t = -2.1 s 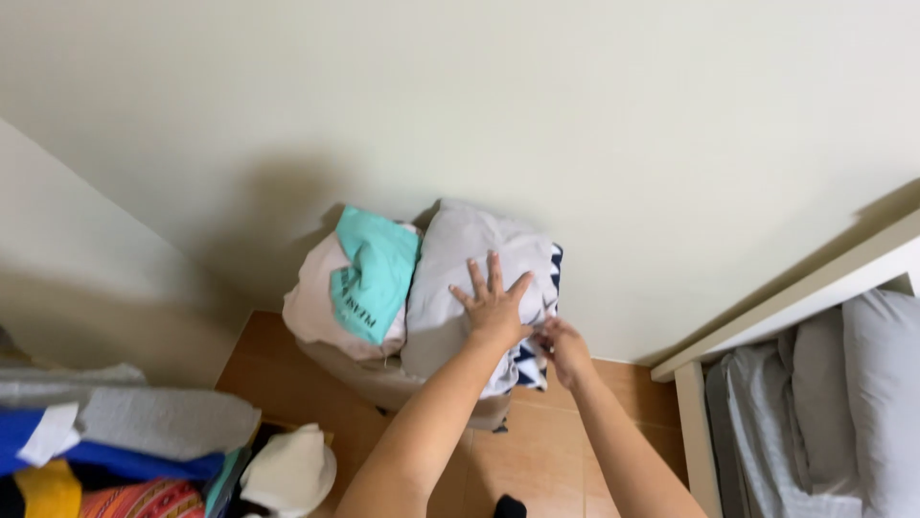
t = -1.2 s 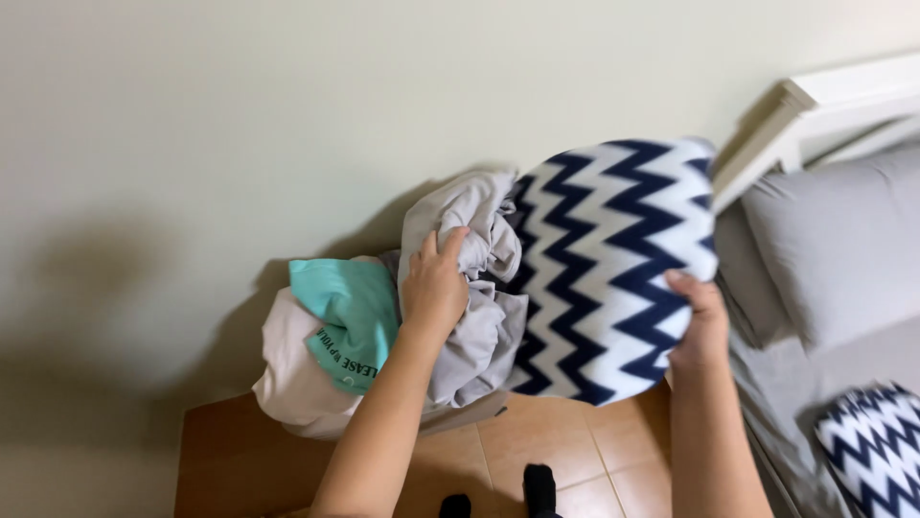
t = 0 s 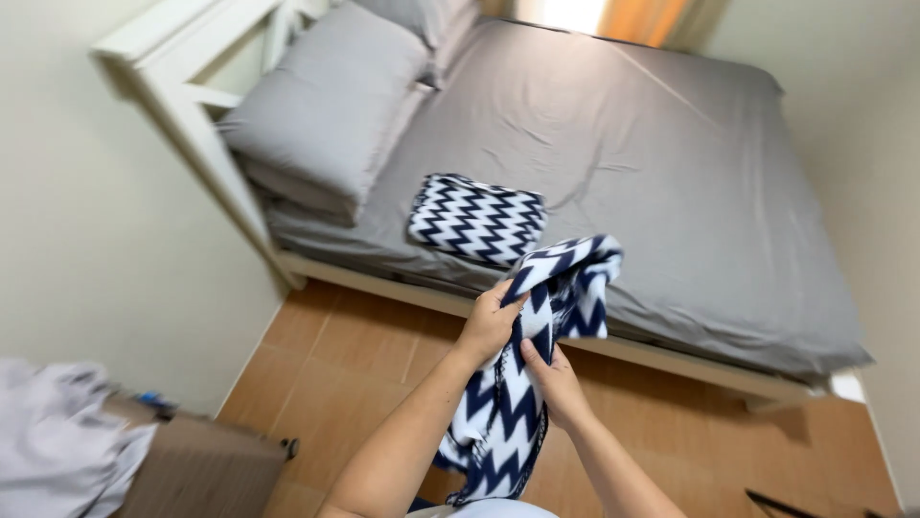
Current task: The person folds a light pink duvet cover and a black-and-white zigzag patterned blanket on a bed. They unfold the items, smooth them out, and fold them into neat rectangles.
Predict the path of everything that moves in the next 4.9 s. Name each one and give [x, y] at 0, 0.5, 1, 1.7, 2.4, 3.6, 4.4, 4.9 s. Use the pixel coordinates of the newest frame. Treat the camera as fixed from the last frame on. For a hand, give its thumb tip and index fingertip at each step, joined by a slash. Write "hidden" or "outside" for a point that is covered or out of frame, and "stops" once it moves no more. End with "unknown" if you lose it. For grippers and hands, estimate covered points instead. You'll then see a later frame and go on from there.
navy and white zigzag blanket: [525, 353] [612, 334] [731, 231] [705, 208] [726, 209] [694, 243] [808, 259] [801, 209]
left hand: [526, 294]/[534, 290] [633, 228]/[650, 251] [613, 159]/[630, 168] [793, 180]/[780, 182] [626, 100]/[632, 98] [664, 147]/[664, 148] [776, 246]/[759, 240] [668, 142]/[660, 134]
right hand: [526, 344]/[522, 335] [655, 306]/[638, 302] [883, 247]/[870, 242] [785, 190]/[771, 191] [857, 245]/[843, 233] [785, 278]/[778, 280] outside/[895, 171] outside

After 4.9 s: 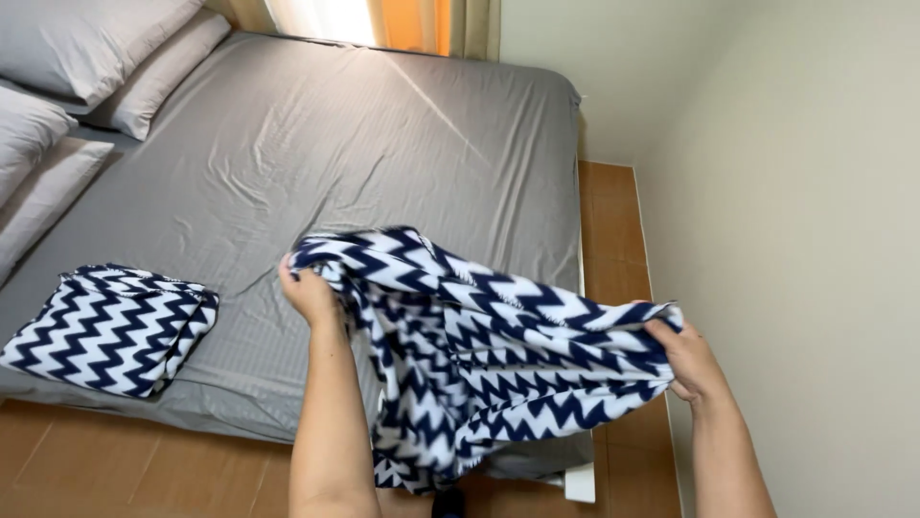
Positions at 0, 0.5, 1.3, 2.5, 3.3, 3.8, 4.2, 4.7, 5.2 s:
navy and white zigzag blanket: [467, 353] [502, 353] [475, 351] [537, 249] [518, 161] [507, 211] [527, 195] [525, 205] [491, 82]
left hand: [302, 263]/[293, 251] [459, 321]/[449, 301] [519, 278]/[522, 268] [586, 214]/[568, 215] [561, 106]/[559, 113] [514, 171]/[478, 186] [532, 180]/[510, 181] [519, 193]/[516, 199] outside
right hand: [642, 326]/[629, 311] [595, 273]/[580, 267] [563, 342]/[553, 298] [575, 116]/[556, 135] [523, 52]/[518, 39] [570, 70]/[571, 64] [579, 58]/[579, 59] [567, 68]/[568, 67] [530, 46]/[523, 46]

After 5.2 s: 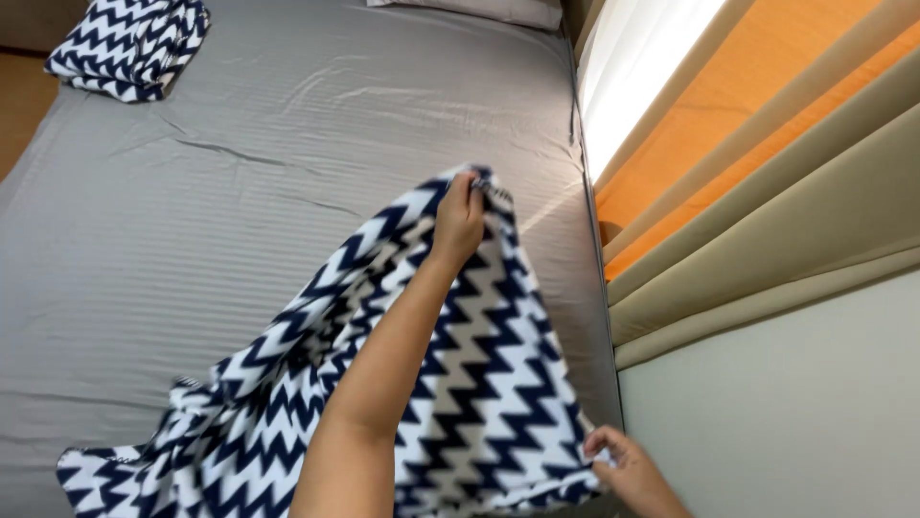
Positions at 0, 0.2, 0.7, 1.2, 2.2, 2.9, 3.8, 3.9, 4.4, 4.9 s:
navy and white zigzag blanket: [410, 388] [458, 344] [412, 343] [406, 334] [463, 267] [473, 266] [461, 325] [466, 328] [491, 324] [480, 330]
left hand: [475, 184]/[477, 177] [545, 107]/[547, 98] [498, 223]/[498, 198] [475, 246]/[455, 219] [526, 225]/[517, 207] [520, 228]/[514, 211] [567, 461]/[548, 415] [554, 459]/[538, 408] [433, 415]/[433, 392] [543, 473]/[543, 450]
right hand: [594, 469]/[589, 453] [638, 391]/[641, 382] [607, 335]/[608, 322] [559, 267]/[575, 247] [559, 193]/[572, 173] [571, 189]/[573, 165] [554, 397]/[547, 397] [576, 393]/[570, 386] [684, 393]/[677, 390] [567, 437]/[553, 438]

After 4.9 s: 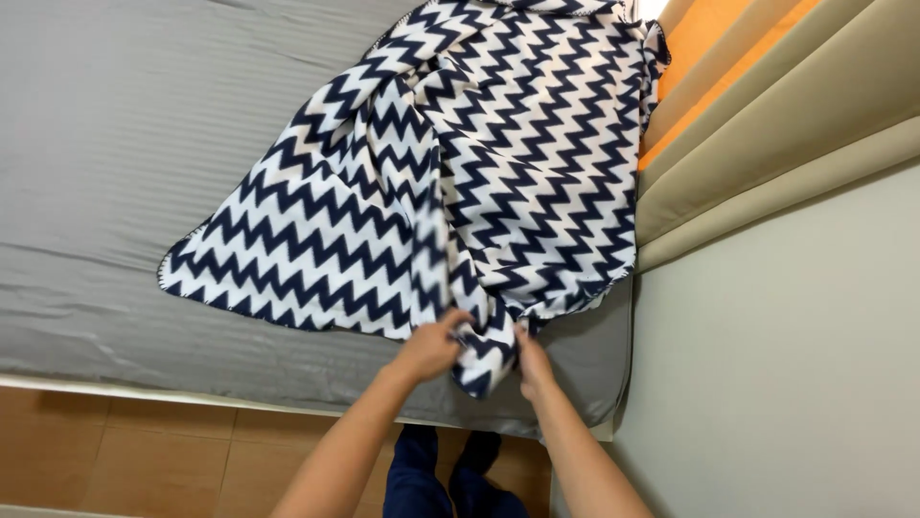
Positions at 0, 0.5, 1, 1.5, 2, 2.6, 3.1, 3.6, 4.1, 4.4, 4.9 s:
navy and white zigzag blanket: [438, 187] [463, 216] [459, 233] [481, 241] [423, 209] [404, 202] [334, 160] [254, 127] [182, 149] [124, 134] [35, 77]
left hand: [457, 339]/[468, 320] [320, 313]/[298, 302] [505, 398]/[511, 385] [470, 460]/[491, 447] [243, 250]/[245, 240] [245, 222]/[256, 229] [75, 25]/[73, 34] [151, 91]/[137, 42] [136, 148]/[152, 150] [40, 52]/[48, 46] outside
right hand: [518, 326]/[508, 329] [678, 333]/[659, 326] [638, 391]/[635, 385] [594, 443]/[624, 442] [323, 302]/[330, 297] [254, 272]/[287, 263] [356, 361]/[378, 352] [128, 245]/[144, 234] outside outside/[21, 222] [18, 242]/[33, 229]

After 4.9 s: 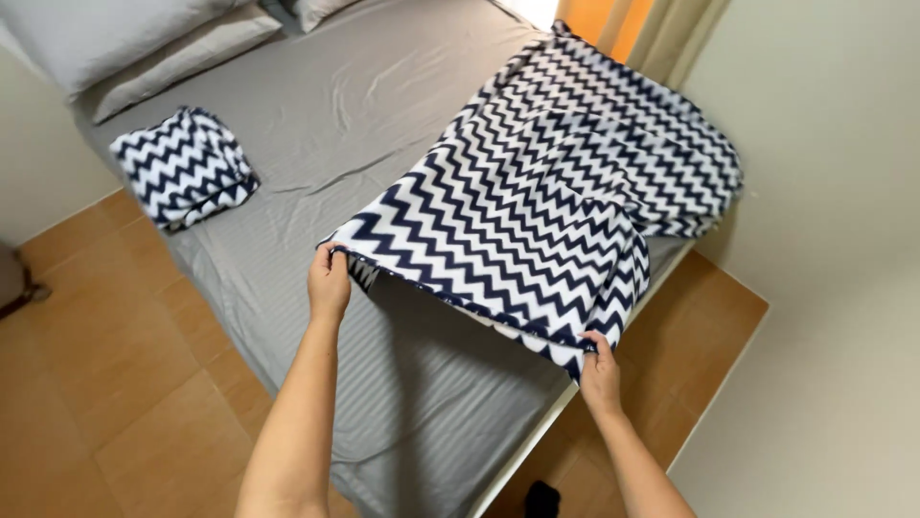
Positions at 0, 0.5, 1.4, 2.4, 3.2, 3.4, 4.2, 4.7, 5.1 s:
navy and white zigzag blanket: [546, 201] [514, 203] [474, 258] [441, 274] [405, 236] [384, 226] [411, 221] [385, 219] [356, 215]
left hand: [339, 249]/[346, 248] [292, 216]/[298, 212] [257, 289]/[262, 286] [217, 372]/[225, 367] [251, 327]/[259, 331] [269, 317]/[279, 325] [203, 215]/[211, 206] [218, 247]/[223, 242] [218, 233]/[231, 222]
right hand: [589, 350]/[581, 335] [566, 427]/[564, 410] outside unknown

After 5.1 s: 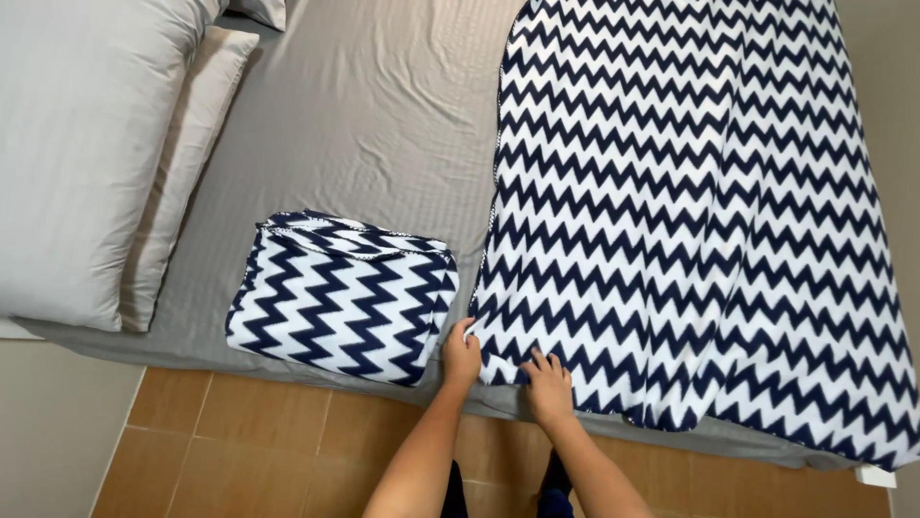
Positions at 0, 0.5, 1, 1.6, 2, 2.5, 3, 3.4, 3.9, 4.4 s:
navy and white zigzag blanket: [683, 209] [675, 227] [688, 221] [677, 240] [672, 229] [669, 226] [677, 213] [681, 212] [686, 215] [658, 228]
left hand: [473, 338]/[468, 317] [431, 405]/[444, 387] [440, 391]/[447, 375] [675, 404]/[659, 374] [634, 403]/[632, 403] [618, 450]/[618, 444] [716, 413]/[709, 406] [845, 449]/[797, 411] [775, 435]/[780, 431] [777, 452]/[774, 439]
right hand: [529, 386]/[523, 357] [500, 436]/[483, 414] [524, 417]/[521, 405] [769, 394]/[753, 416] [744, 419]/[744, 439] [738, 476]/[734, 489] [797, 433]/[788, 441] [880, 417]/[881, 425] [868, 437]/[859, 437] [846, 452]/[848, 448]

